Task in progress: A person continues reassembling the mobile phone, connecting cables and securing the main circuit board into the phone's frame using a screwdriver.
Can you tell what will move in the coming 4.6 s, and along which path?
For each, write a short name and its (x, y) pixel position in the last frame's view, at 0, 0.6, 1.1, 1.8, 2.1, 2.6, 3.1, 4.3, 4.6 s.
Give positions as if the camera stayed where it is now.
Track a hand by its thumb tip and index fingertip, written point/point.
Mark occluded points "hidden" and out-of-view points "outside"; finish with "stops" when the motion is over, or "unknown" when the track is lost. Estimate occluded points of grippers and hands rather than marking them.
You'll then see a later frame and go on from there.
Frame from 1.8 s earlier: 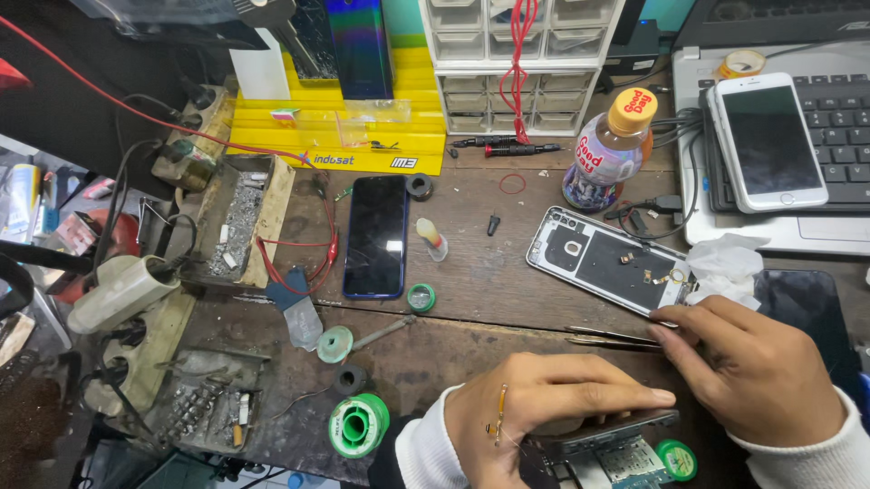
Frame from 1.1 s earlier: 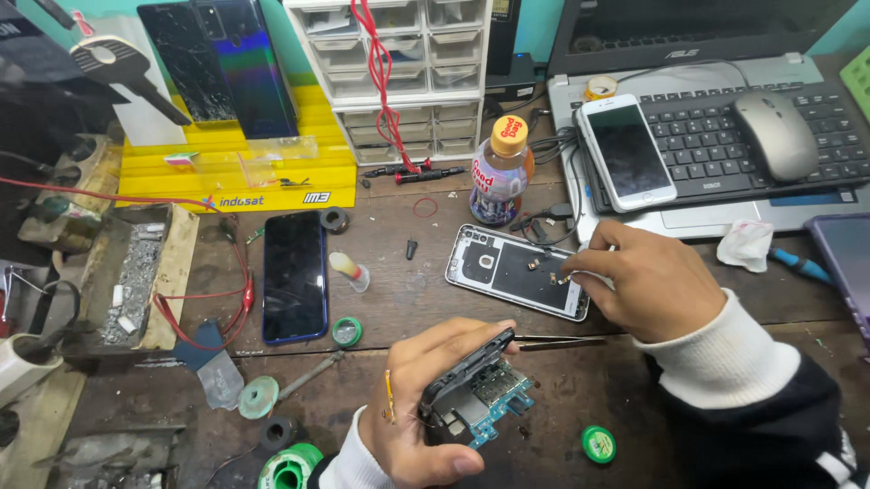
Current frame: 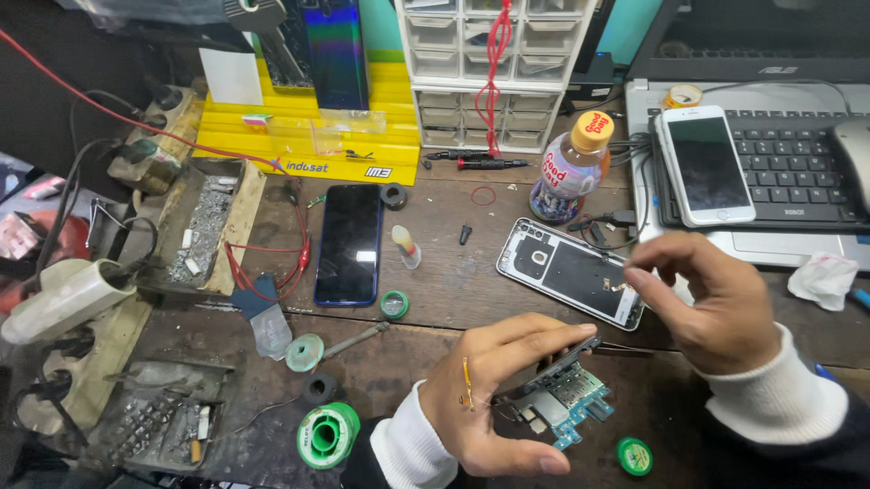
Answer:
opened black phone frame with circuit board: (557, 394) (540, 385) (531, 382) (527, 374) (527, 372) (528, 369) (526, 367) (554, 362) (547, 365)
left hand: (566, 470)/(590, 333) (552, 462)/(575, 325) (545, 455)/(569, 322) (534, 446)/(564, 319) (520, 421)/(565, 319) (518, 410)/(569, 319) (517, 403)/(568, 318) (535, 418)/(573, 312) (550, 427)/(574, 313)
right hand: (631, 274)/(638, 263) (595, 432)/(559, 403) (568, 419)/(551, 410) (547, 426)/(534, 410) (548, 411)/(534, 404) (546, 419)/(535, 401) (526, 426)/(534, 410) (642, 319)/(662, 311) (590, 281)/(593, 273)

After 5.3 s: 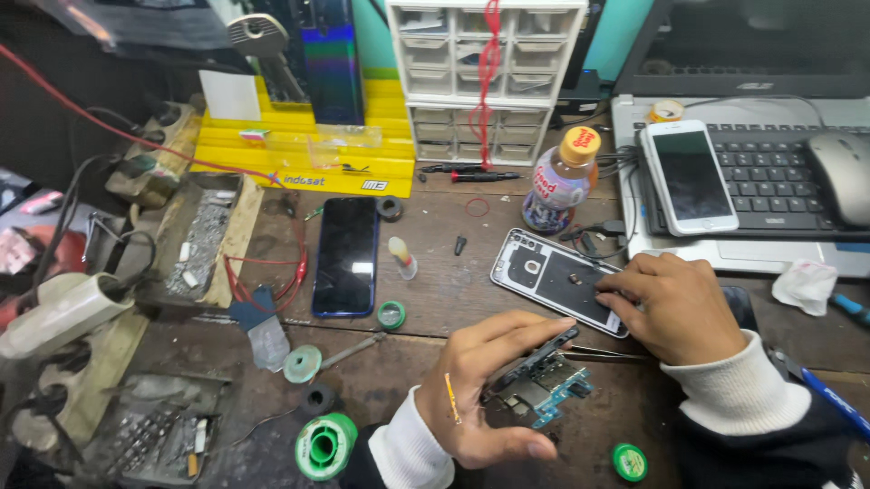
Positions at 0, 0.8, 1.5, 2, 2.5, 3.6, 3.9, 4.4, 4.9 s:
opened black phone frame with circuit board: (536, 382) (476, 357) (501, 350) (549, 387) (539, 379) (501, 356) (497, 356) (505, 356) (550, 371)
tiny camera module with metallic connector: hidden hidden hidden (611, 294) (612, 297) (597, 323) (592, 333) (595, 324) (610, 323)
left hand: (547, 456)/(570, 327) (460, 356)/(520, 287) (490, 398)/(545, 318) (575, 456)/(562, 320) (557, 462)/(556, 317) (468, 377)/(533, 296) (462, 368)/(531, 294) (480, 380)/(541, 301) (562, 443)/(555, 307)
right hand: (603, 296)/(601, 287) (617, 292)/(621, 285) (630, 270)/(629, 268) (624, 286)/(631, 279) (612, 323)/(625, 310) (605, 334)/(607, 322) (606, 348)/(603, 324) (613, 341)/(609, 327) (627, 331)/(633, 319)

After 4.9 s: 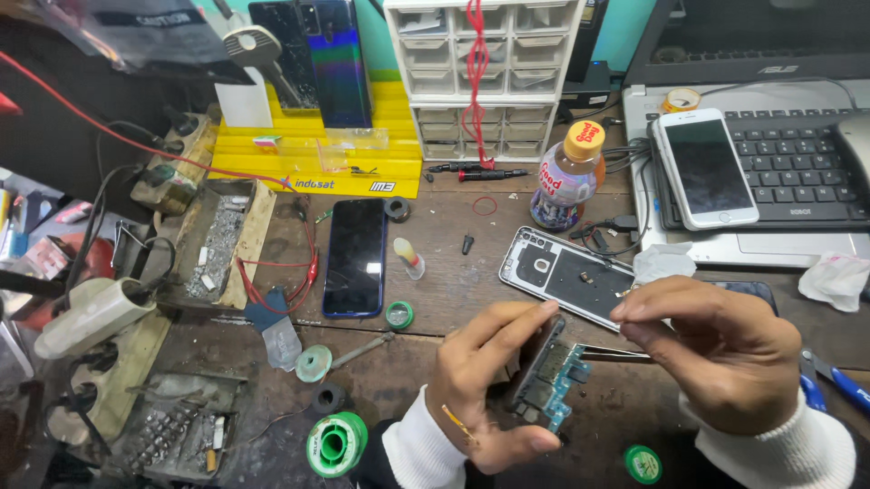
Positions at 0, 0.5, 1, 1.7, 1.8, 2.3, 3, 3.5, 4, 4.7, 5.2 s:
opened black phone frame with circuit board: (544, 372) (535, 374) (529, 369) (534, 367) (535, 368) (543, 375) (542, 376) (541, 379) (547, 396) (549, 401) (550, 403)
tiny camera module with metallic connector: (616, 322) (607, 339) (610, 347) hidden hidden hidden hidden hidden hidden hidden hidden
left hand: (552, 445)/(551, 307) (558, 444)/(545, 310) (556, 439)/(541, 304) (557, 443)/(541, 308) (558, 444)/(543, 309) (559, 451)/(551, 317) (558, 452)/(552, 317) (553, 456)/(555, 325) (532, 447)/(574, 351) (531, 451)/(576, 354) (529, 454)/(578, 356)
right hand: (632, 330)/(637, 318) (620, 354)/(629, 339) (632, 361)/(621, 340) (576, 415)/(560, 398) (582, 422)/(558, 404) (589, 446)/(564, 411) (597, 441)/(573, 413) (594, 449)/(574, 410) (592, 444)/(577, 423) (602, 453)/(583, 429) (600, 453)/(576, 434)

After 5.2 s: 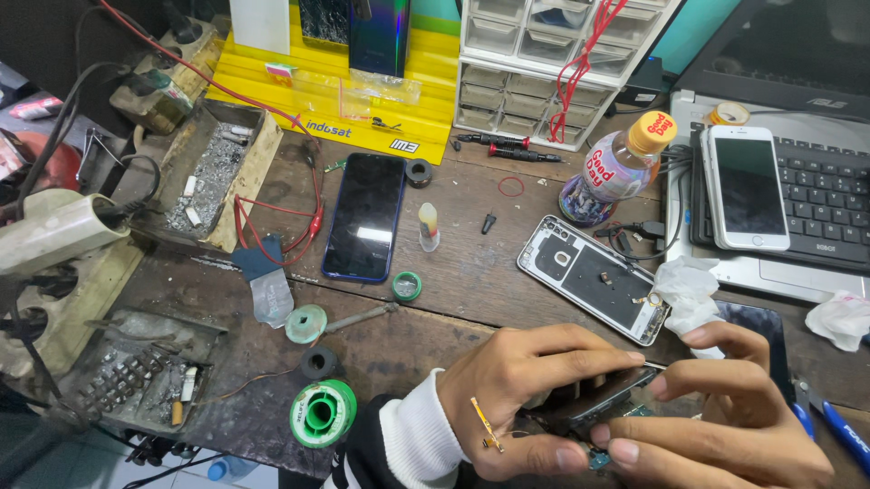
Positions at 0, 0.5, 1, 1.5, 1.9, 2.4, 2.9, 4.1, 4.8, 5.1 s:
left hand: (584, 458)/(635, 359) (583, 449)/(638, 361) (583, 469)/(640, 365) (581, 478)/(637, 365) (582, 476)/(635, 365) (582, 478)/(637, 367) (580, 474)/(638, 369) (578, 480)/(633, 366) stops
right hand: (638, 463)/(614, 440) (636, 462)/(619, 437) (621, 462)/(607, 443) (644, 460)/(652, 457) (660, 467)/(611, 442) (652, 475)/(621, 469) (608, 445)/(602, 444) (618, 447)/(599, 446) (621, 461)/(598, 452) (622, 463)/(602, 454)

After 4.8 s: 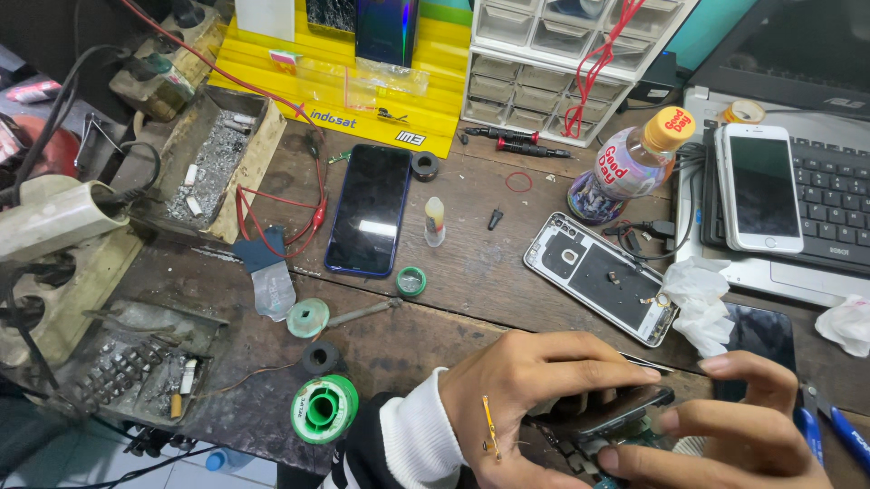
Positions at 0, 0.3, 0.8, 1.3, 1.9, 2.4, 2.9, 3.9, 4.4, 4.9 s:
right hand: (632, 469)/(609, 459) (635, 471)/(613, 461) (687, 461)/(662, 465) (646, 470)/(708, 452) (663, 459)/(644, 468) (651, 458)/(640, 454) (642, 449)/(626, 459) (634, 469)/(603, 463) (614, 470)/(612, 458) (589, 441)/(624, 471)

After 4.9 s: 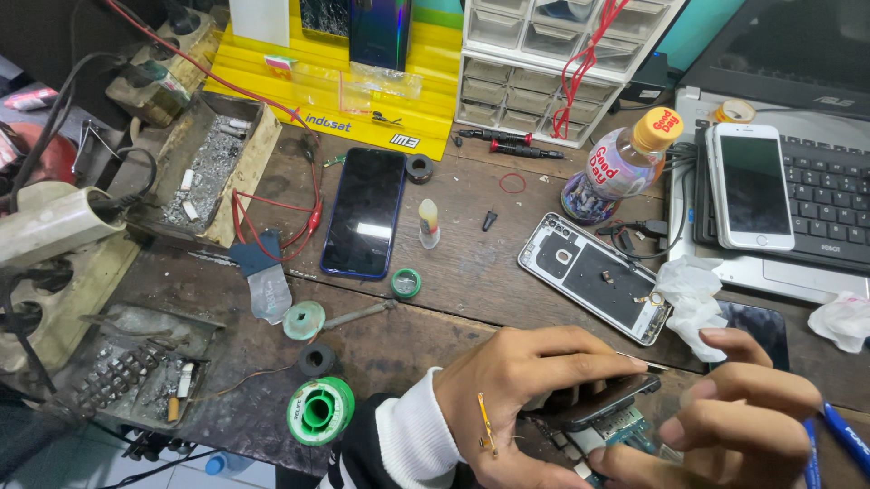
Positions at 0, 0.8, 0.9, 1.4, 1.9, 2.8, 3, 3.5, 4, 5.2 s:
opened black phone frame with circuit board: (595, 418) (590, 414) (584, 411) (571, 391) (571, 386) (559, 377) (563, 376) (583, 379) (609, 423) (601, 424)
small dark camera module: (606, 276) (606, 276) (606, 276) (606, 276) (606, 276) (606, 276) (606, 276) (606, 276) (606, 276) (684, 389)
left hand: outside/(642, 369) (588, 486)/(642, 366) (584, 488)/(639, 369) (571, 409)/(622, 377) (571, 375)/(609, 374) (578, 380)/(617, 358) (588, 393)/(611, 367) (582, 415)/(628, 365) outside/(640, 358) outside/(639, 351)
right hand: (584, 439)/(618, 468) (625, 454)/(621, 435) (618, 430)/(643, 415) (620, 379)/(643, 365) (621, 365)/(644, 347) (612, 379)/(638, 341) (609, 383)/(621, 350) (634, 437)/(646, 401) (631, 291)/(628, 277) (696, 405)/(695, 382)

